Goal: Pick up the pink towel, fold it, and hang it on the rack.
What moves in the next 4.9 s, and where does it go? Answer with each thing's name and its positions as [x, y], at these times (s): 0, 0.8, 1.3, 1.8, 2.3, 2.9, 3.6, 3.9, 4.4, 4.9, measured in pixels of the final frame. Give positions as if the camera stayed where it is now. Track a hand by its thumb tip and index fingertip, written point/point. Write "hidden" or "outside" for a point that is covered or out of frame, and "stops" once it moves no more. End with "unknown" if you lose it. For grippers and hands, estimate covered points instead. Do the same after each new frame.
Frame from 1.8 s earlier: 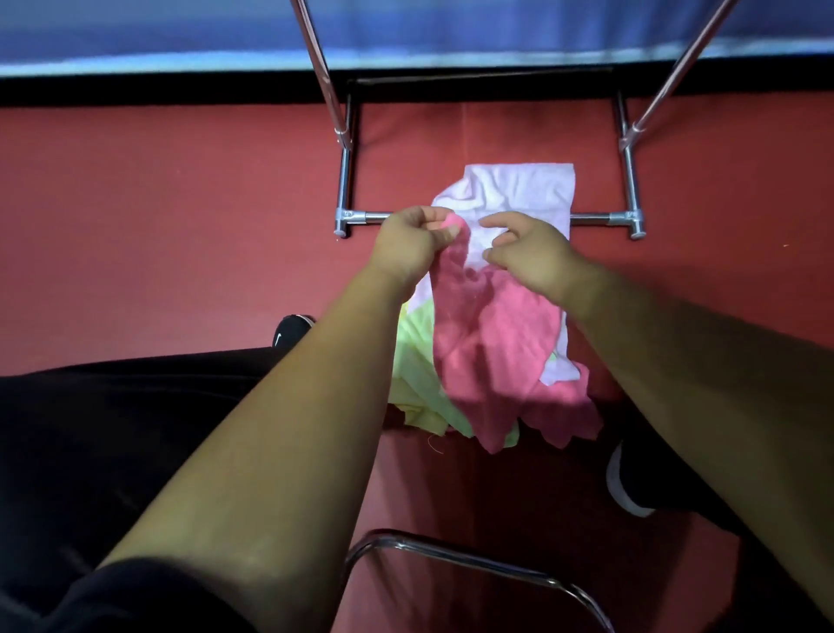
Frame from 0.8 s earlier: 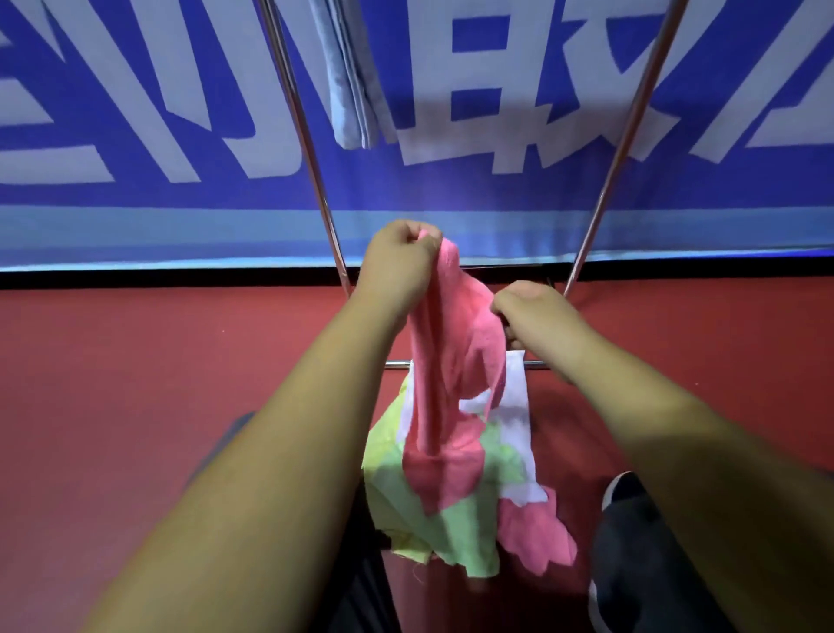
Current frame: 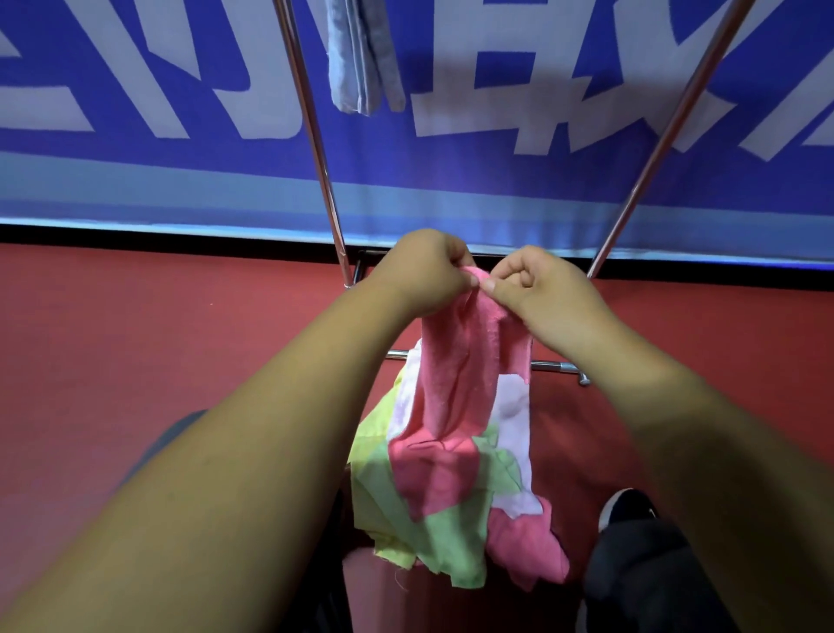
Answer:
pink towel: [456, 385] [468, 360] [455, 400] [457, 403] [473, 391] [482, 393] [504, 378] [513, 376] [496, 378] [503, 369]
left hand: [469, 276]/[467, 278] [394, 253]/[398, 236] [395, 262]/[412, 262] [429, 264]/[456, 260] [473, 274]/[473, 249] [483, 280]/[481, 255] [481, 314]/[485, 312] [478, 324]/[469, 319] [464, 261]/[459, 237] [454, 226]/[462, 224]
right hand: [484, 282]/[496, 285] [577, 253]/[580, 276] [499, 327]/[484, 324] [481, 321]/[471, 317] [500, 287]/[502, 282] [504, 278]/[507, 273] [557, 241]/[559, 229] [584, 244]/[586, 236] [601, 260]/[596, 252] [608, 235]/[604, 232]

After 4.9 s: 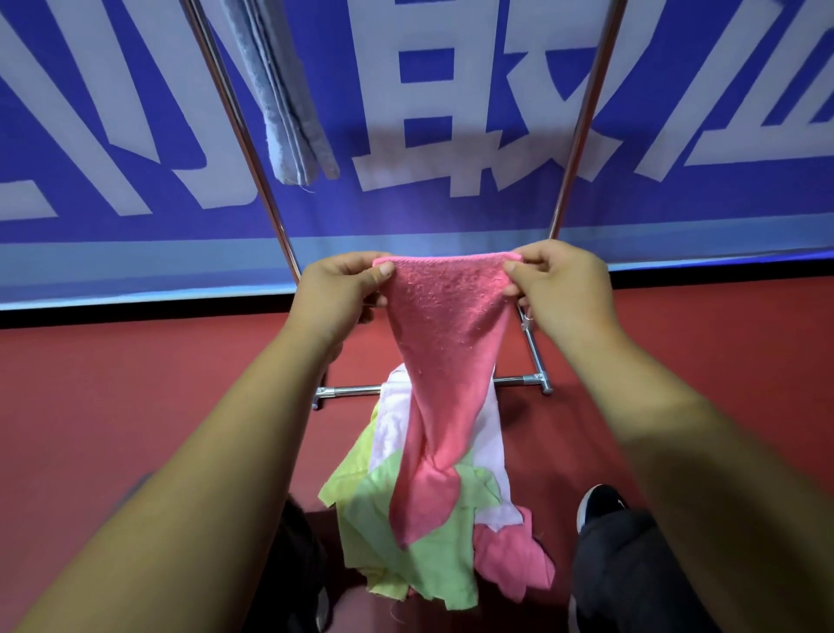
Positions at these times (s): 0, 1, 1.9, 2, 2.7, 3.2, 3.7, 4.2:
pink towel: [446, 385] [473, 276] [448, 264] [441, 288] [426, 337] [434, 324] [433, 339] [433, 349]
left hand: [388, 271]/[395, 268] outside outside outside [340, 157]/[344, 153] [364, 199]/[364, 198] [399, 220]/[402, 221] [426, 235]/[433, 222]

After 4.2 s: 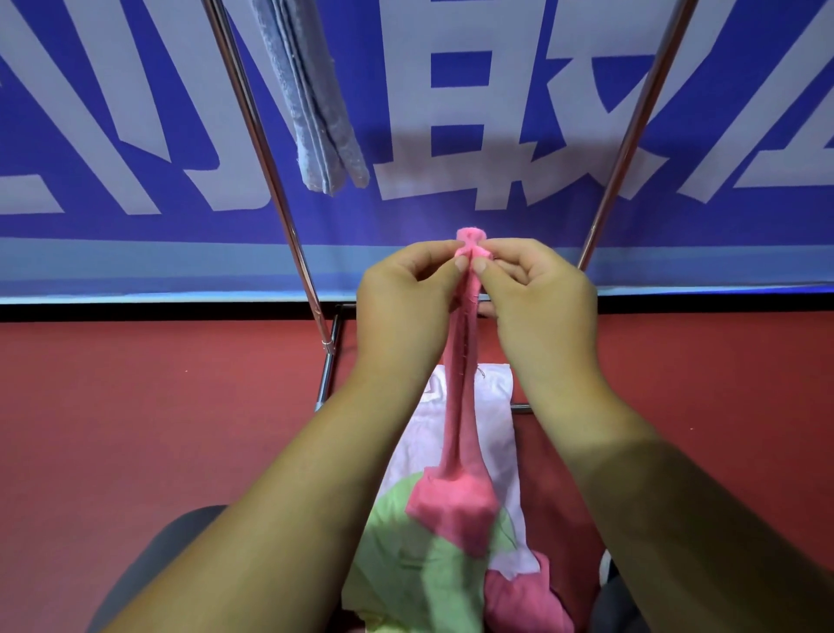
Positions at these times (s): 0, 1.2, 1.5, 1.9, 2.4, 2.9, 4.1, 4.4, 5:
pink towel: [463, 398] [471, 391] [475, 386] [480, 318] [514, 268] [533, 408] [546, 388] [524, 359] [467, 382]
left hand: [461, 264]/[470, 249] [447, 268]/[447, 242] [459, 257]/[454, 256] [476, 80]/[474, 73] outside unknown
right hand: [481, 263]/[476, 247] [505, 259]/[493, 243] [524, 251]/[513, 231] [585, 66]/[565, 43] outside outside [556, 234]/[565, 233] [588, 250]/[584, 253] [491, 300]/[477, 316]

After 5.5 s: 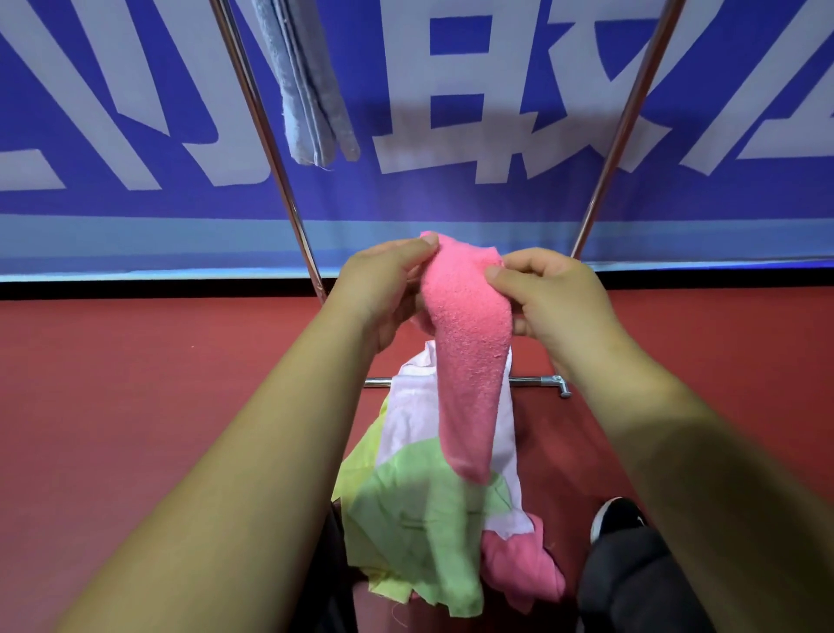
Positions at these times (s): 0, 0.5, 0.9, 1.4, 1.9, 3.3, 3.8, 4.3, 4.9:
pink towel: [469, 339] [520, 338] [480, 322] [476, 330] [511, 347] [503, 285] [510, 310] [502, 304] [522, 317]
left hand: [436, 248]/[437, 254] [501, 302]/[494, 287] [482, 271]/[478, 243] [457, 250]/[454, 235] [495, 294]/[457, 248] [483, 307]/[486, 300] [487, 291]/[488, 289] [466, 296]/[464, 292] [504, 306]/[498, 306]
right hand: [486, 274]/[487, 276] [540, 248]/[545, 257] [511, 284]/[502, 243] [489, 286]/[496, 262] [526, 288]/[522, 251] [544, 276]/[534, 216] [517, 269]/[553, 181] [538, 284]/[530, 199] [549, 269]/[542, 185]

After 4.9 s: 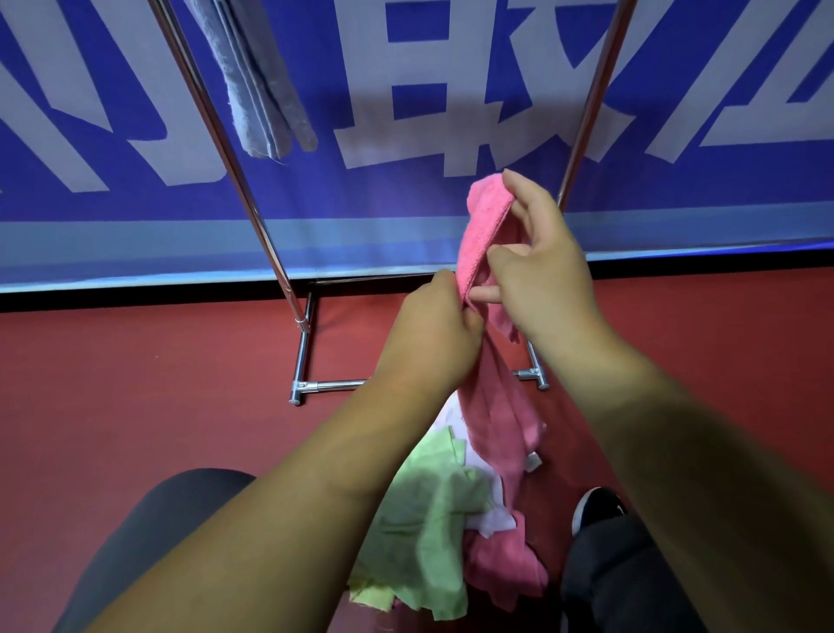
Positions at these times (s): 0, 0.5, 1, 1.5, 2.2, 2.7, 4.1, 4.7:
pink towel: [487, 313] [479, 271] [470, 311] [461, 312] [478, 317] [468, 287] [412, 108] [397, 27]
left hand: [470, 303]/[463, 303] [452, 295]/[456, 292] [453, 265]/[457, 262] [446, 265]/[449, 262] [454, 312]/[458, 307] [417, 298]/[434, 282] [311, 104]/[318, 76] outside
right hand: [513, 263]/[501, 173] [525, 254]/[536, 179] [483, 273]/[489, 280] [472, 276]/[480, 269] [505, 243]/[508, 245] [516, 282]/[515, 277] [485, 123]/[470, 80] outside

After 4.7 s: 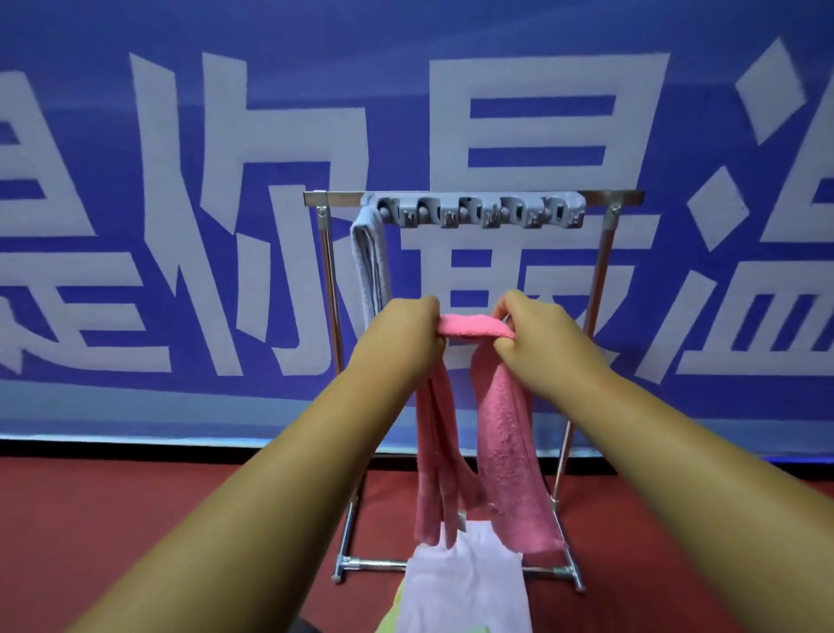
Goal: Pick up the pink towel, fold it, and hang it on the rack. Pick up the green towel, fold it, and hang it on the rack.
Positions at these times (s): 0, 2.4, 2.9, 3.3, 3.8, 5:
pink towel: [482, 372] [421, 290] [417, 286] [413, 289] [411, 291] [409, 337]
left hand: [431, 330]/[427, 324] [397, 218]/[399, 219] [405, 270]/[405, 276] [408, 336]/[418, 338] [398, 355]/[405, 351] [433, 525]/[436, 533]
right hand: [505, 334]/[499, 325] [433, 259]/[436, 266] [415, 290]/[419, 289] [426, 337]/[418, 334] [451, 353]/[432, 350] [489, 554]/[487, 559]

